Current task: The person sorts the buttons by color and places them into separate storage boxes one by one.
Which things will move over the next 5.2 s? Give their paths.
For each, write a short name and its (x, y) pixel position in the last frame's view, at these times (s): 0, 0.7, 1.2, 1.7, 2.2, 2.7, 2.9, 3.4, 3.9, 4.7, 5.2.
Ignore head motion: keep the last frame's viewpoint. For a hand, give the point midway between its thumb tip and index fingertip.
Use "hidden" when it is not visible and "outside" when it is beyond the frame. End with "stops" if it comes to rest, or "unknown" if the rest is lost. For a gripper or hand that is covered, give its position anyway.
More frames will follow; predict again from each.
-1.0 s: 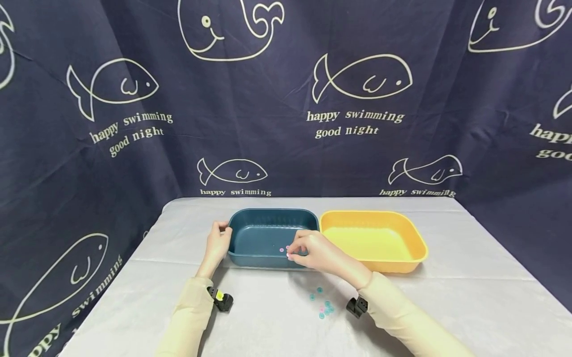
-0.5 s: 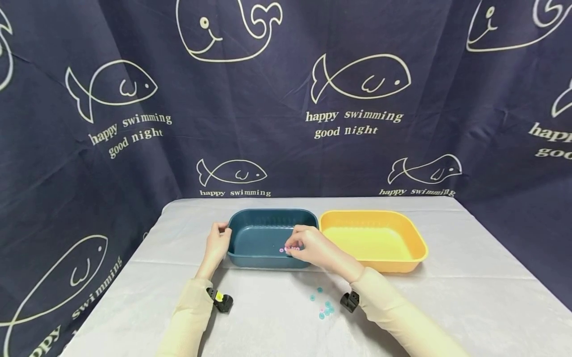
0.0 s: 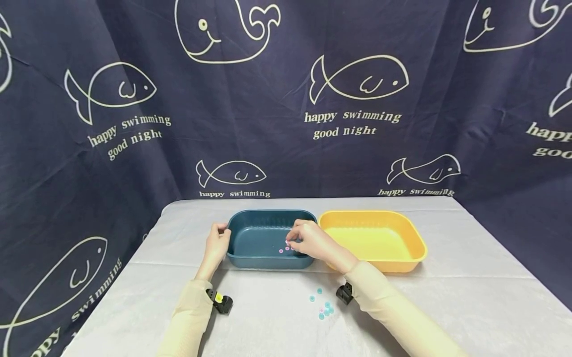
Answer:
small pink button: (288, 243) (288, 239) (294, 235) (295, 234) (297, 243) stops
right hand: (291, 245) (293, 240) (299, 237) (300, 235) (301, 235) (302, 239) (304, 246) (311, 262) (317, 281) (324, 302) (326, 310)

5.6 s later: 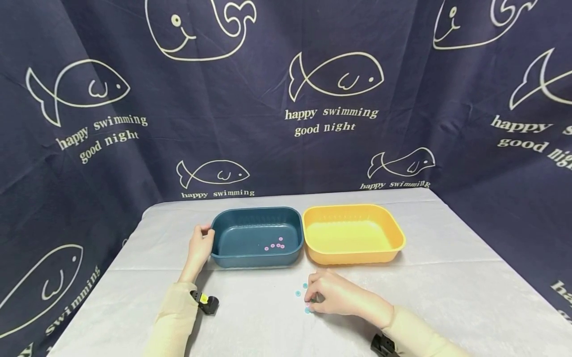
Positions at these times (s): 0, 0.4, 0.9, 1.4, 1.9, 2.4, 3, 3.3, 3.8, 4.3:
small pink button: hidden hidden (307, 305) (307, 306) (306, 304) (308, 295) (306, 279) (303, 272) (299, 264) (295, 254)
right hand: (313, 309) (311, 309) (311, 311) (313, 311) (312, 309) (312, 296) (314, 283) (310, 277) (305, 265) (301, 255)

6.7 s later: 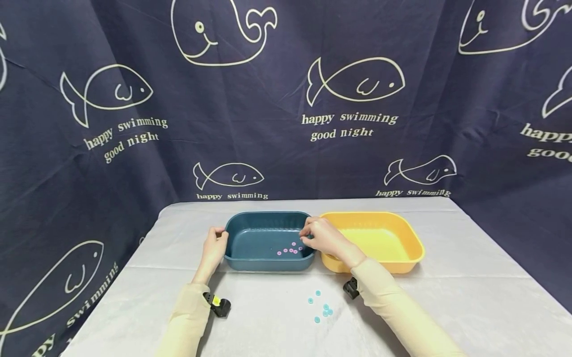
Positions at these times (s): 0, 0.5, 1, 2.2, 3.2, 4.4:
right hand: (305, 238) (305, 240) (309, 244) (314, 265) (321, 289) (324, 297)

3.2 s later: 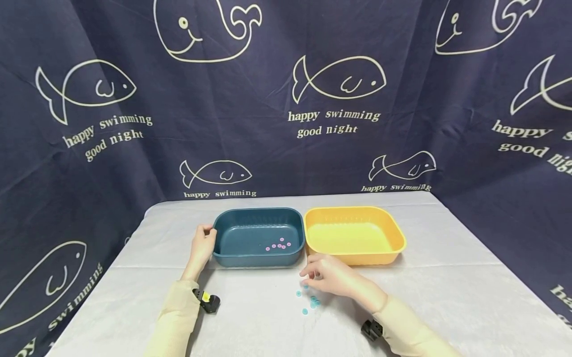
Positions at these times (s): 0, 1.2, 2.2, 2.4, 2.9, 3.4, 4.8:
small light blue button: (306, 287) (306, 287) (305, 287) (303, 284) (301, 283) (302, 280) (316, 239)
right hand: (308, 281) (311, 289) (310, 287) (309, 283) (308, 283) (309, 280) (324, 241)

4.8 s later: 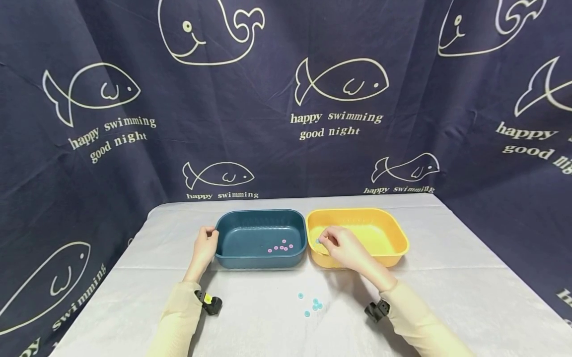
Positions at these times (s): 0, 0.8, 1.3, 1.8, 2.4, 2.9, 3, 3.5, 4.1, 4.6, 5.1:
small light blue button: (318, 241) (329, 232) (335, 228) (337, 242) stops
right hand: (326, 243) (338, 232) (342, 229) (347, 228) (348, 230) (343, 233) (341, 234) (325, 246) (312, 263) (307, 273) (303, 282)

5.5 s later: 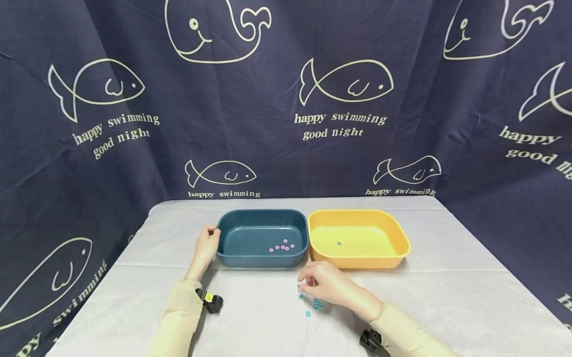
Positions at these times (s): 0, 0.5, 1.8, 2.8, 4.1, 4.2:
small light blue button: (302, 296) (302, 296) (302, 295) (303, 271) (315, 244) (317, 243)
right hand: (304, 289) (305, 296) (305, 299) (307, 273) (320, 246) (322, 245)

